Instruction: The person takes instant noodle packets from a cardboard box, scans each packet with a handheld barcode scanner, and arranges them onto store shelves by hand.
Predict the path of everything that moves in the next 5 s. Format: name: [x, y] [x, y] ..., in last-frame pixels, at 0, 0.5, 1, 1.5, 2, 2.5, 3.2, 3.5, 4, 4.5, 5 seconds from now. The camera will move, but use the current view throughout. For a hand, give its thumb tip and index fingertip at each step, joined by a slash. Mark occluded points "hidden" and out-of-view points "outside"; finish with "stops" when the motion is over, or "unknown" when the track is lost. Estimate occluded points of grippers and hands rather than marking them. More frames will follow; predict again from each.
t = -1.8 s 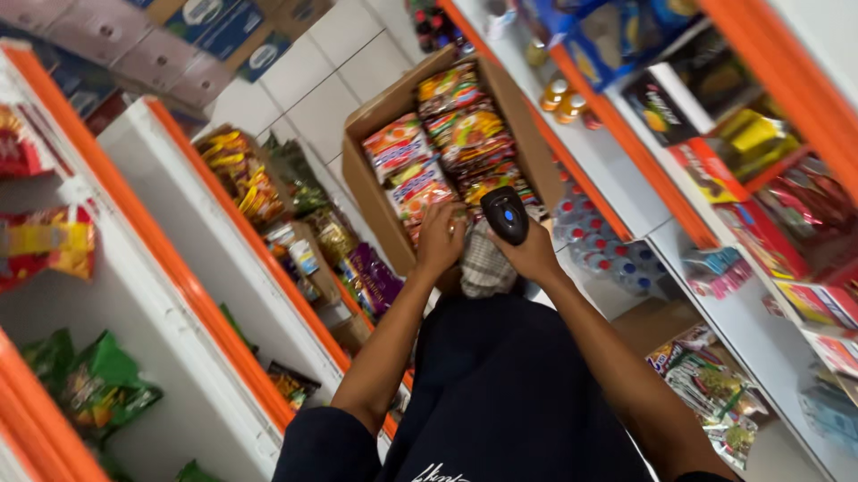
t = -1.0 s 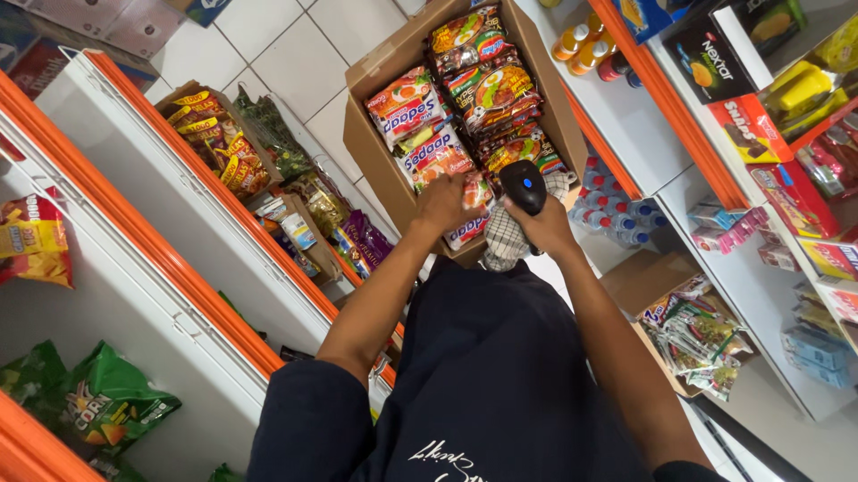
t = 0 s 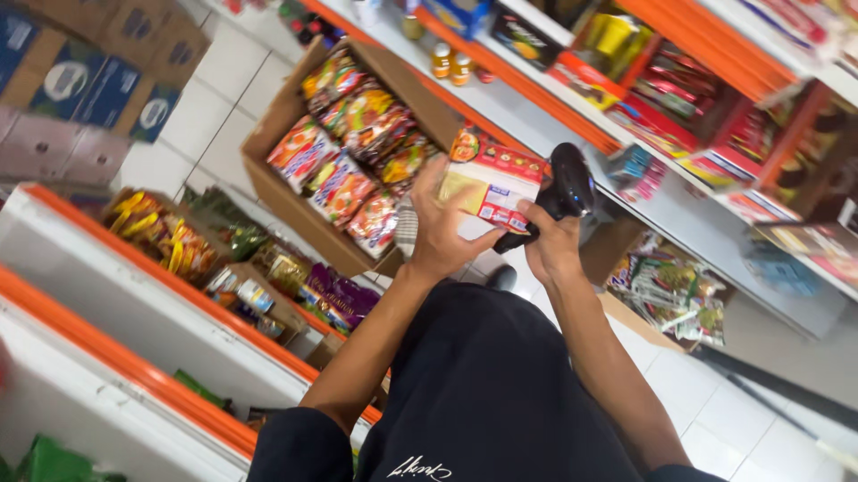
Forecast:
black handheld barcode scanner: [567, 183] [729, 248] [806, 284] [808, 287] [831, 302] [726, 303] [801, 267] [821, 281] [827, 291] [735, 290] [732, 293]
orange and white Mie Sedaap noodle packet: [491, 181] [598, 197] [643, 204] [648, 213] [649, 208] [633, 176] [644, 192] [652, 201] [651, 196] [636, 164] [642, 168]
left hand: [496, 226]/[472, 186] [619, 237]/[622, 223] [692, 256]/[693, 238] [701, 257]/[696, 244] [715, 258]/[708, 241] [699, 229]/[689, 212] [699, 240]/[697, 226] [701, 239]/[702, 233] [706, 235]/[707, 227] [698, 214]/[694, 201] [714, 222]/[705, 206]
right hand: [520, 205]/[542, 178] [669, 255]/[695, 241] [733, 293]/[768, 279] [730, 300]/[760, 290] [777, 303]/[785, 292] [694, 321]/[691, 320] [735, 274]/[762, 265] [750, 278]/[778, 272] [766, 284]/[778, 277] [703, 306]/[700, 304] [698, 311]/[695, 310]

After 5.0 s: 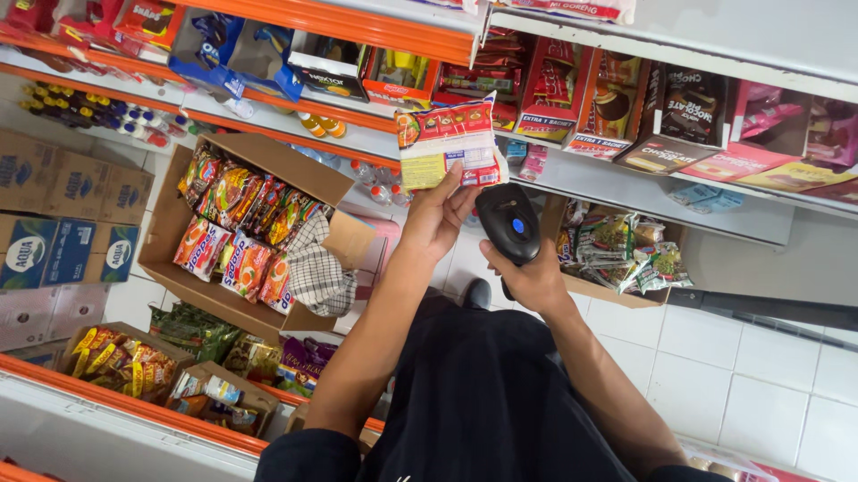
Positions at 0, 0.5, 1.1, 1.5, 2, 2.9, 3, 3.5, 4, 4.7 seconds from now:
black handheld barcode scanner: [509, 222] [654, 164] [759, 26] outside outside [558, 102] [490, 162] [340, 240] [341, 241] [314, 222]
orange and white Mie Sedaap noodle packet: [449, 146] [539, 152] [587, 27] outside outside outside outside hidden hidden hidden
orange and white Mie Sedaap noodle packet: [245, 265] [245, 265] [245, 265] [245, 265] [245, 265] [245, 265] [245, 265] [245, 265] [263, 261] [231, 234]
left hand: [458, 169]/[458, 158] [517, 179]/[521, 156] [592, 96]/[590, 14] outside outside [490, 138]/[490, 121] [431, 184]/[427, 177] [290, 268]/[288, 266] [298, 271]/[264, 250] [216, 247]/[231, 224]
right hand: [483, 248]/[492, 249] [572, 195]/[618, 145] [653, 61]/[705, 20] outside outside [540, 120]/[577, 48] [476, 179]/[483, 136] [340, 263]/[352, 257] [337, 262]/[347, 255] [303, 244]/[306, 228]

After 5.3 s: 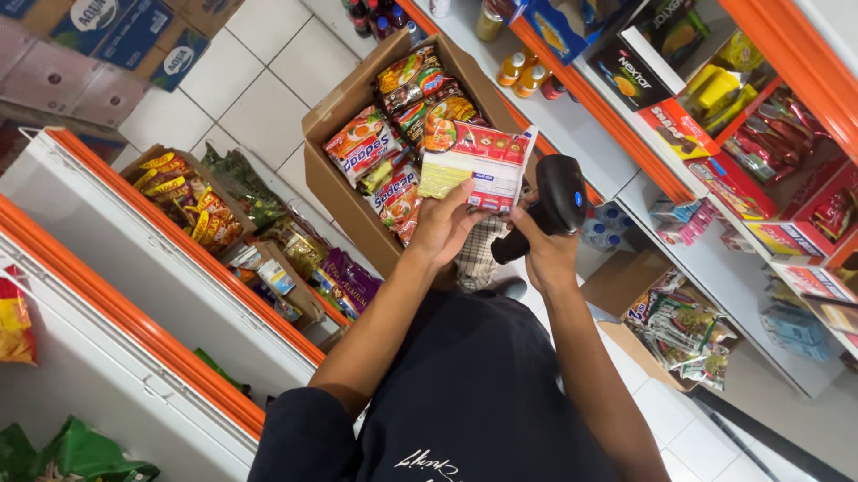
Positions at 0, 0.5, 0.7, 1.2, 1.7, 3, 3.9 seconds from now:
black handheld barcode scanner: [559, 194] [589, 195] [590, 199] [608, 208] [548, 237] [701, 286] outside
orange and white Mie Sedaap noodle packet: [473, 165] [498, 160] [504, 161] [524, 150] [520, 123] [651, 230] outside
left hand: [465, 184]/[477, 165] [483, 182]/[492, 166] [500, 186]/[499, 171] [512, 181]/[516, 164] [510, 153]/[512, 137] [601, 254]/[646, 242] outside
right hand: [515, 215]/[531, 196] [537, 211]/[559, 194] [534, 209]/[560, 194] [551, 213]/[573, 202] [515, 252]/[515, 245] [634, 272]/[690, 253] outside

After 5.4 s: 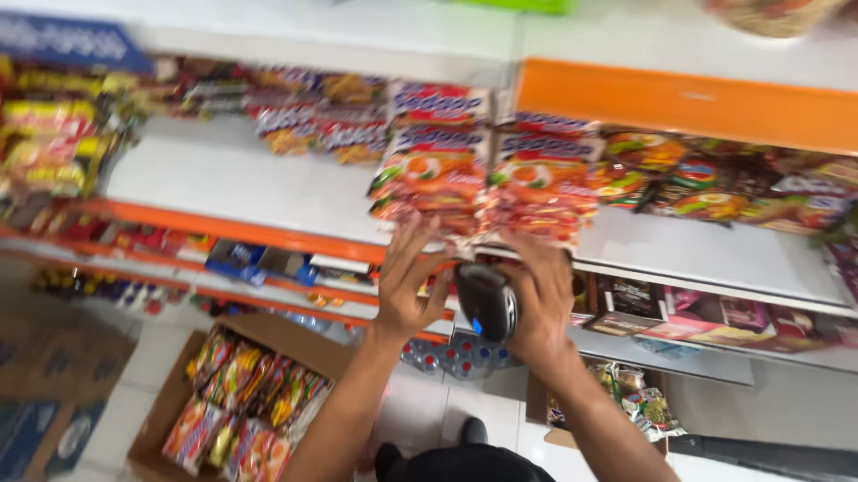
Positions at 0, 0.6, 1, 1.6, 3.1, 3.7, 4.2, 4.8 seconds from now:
black handheld barcode scanner: [487, 300] [313, 394] [306, 399] [316, 392] [353, 363] [334, 364] [327, 372] [308, 407]
orange and white Mie Sedaap noodle packet: [196, 434] [196, 434] [196, 434] [210, 411] [290, 403] [260, 384] [257, 376] [241, 362]
left hand: [444, 270]/[447, 251] [281, 423]/[283, 421] [257, 425]/[228, 418] [241, 413]/[206, 417] [293, 410]/[303, 401] [257, 406]/[270, 385] [263, 389]/[282, 376] [252, 382]/[261, 368]
right hand: [484, 291]/[501, 266] [310, 421]/[318, 416] [295, 417]/[301, 413] [305, 410]/[312, 405] [332, 385]/[339, 366] [308, 382]/[318, 371] [299, 398]/[306, 381] [287, 434]/[295, 428]

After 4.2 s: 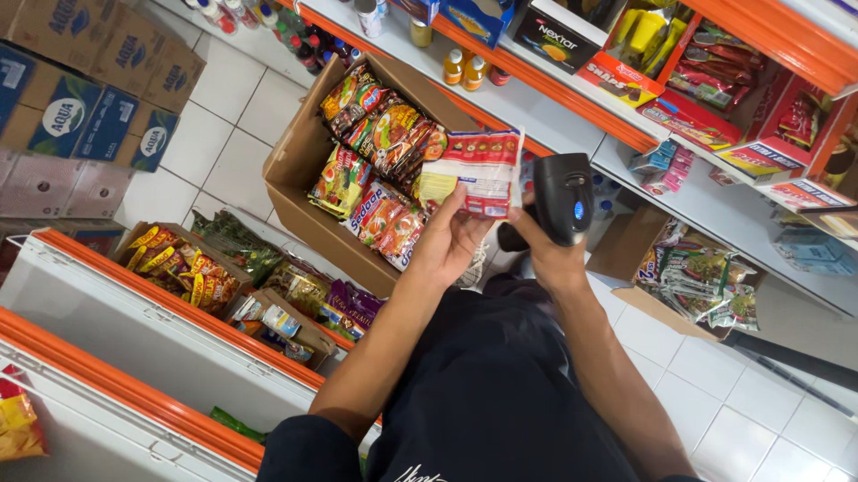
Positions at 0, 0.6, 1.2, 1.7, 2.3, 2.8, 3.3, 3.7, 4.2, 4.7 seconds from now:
black handheld barcode scanner: [563, 197] [522, 230] [553, 225] [670, 239] outside outside outside outside outside [599, 183]
orange and white Mie Sedaap noodle packet: [472, 173] [453, 147] [468, 161] [558, 199] [717, 217] outside outside outside outside hidden
left hand: [458, 188]/[474, 178] [454, 176]/[458, 160] [485, 192]/[474, 171] [575, 236]/[589, 207] [713, 216]/[728, 186] outside outside outside outside [571, 195]/[570, 192]
right hand: [512, 215]/[528, 198] [492, 251]/[496, 246] [516, 241]/[528, 215] [606, 242]/[657, 209] [825, 269]/outside outside outside outside outside [577, 203]/[588, 184]

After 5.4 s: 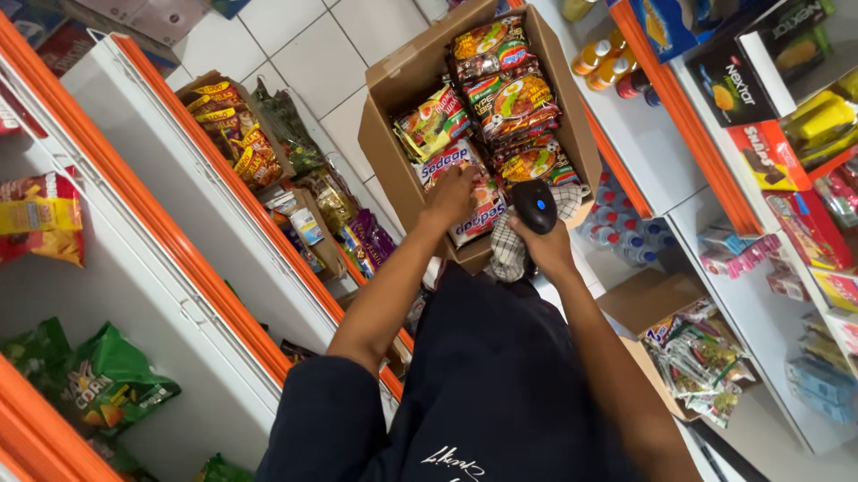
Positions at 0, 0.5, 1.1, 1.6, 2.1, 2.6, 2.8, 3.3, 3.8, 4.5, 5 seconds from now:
black handheld barcode scanner: [534, 206] [540, 208] [647, 221] [738, 285] [833, 358] outside [813, 378] [799, 401] outside outside outside
orange and white Mie Sedaap noodle packet: [452, 171] [465, 173] [589, 185] [696, 226] [787, 262] [835, 275] [844, 260] outside outside outside outside
left hand: [473, 201]/[474, 170] [480, 201]/[467, 177] [560, 208]/[584, 196] [605, 219]/[599, 194] [734, 272]/[739, 253] [773, 290]/[780, 267] [779, 276]/[788, 256] [797, 312]/[810, 276] outside outside outside
right hand: [510, 222]/[516, 217] [517, 222]/[518, 218] [604, 219]/[621, 213] [668, 273]/[705, 270] [761, 328]/[797, 331] [820, 363]/[830, 355] [768, 364]/[771, 355] [753, 389]/[767, 374] outside outside outside

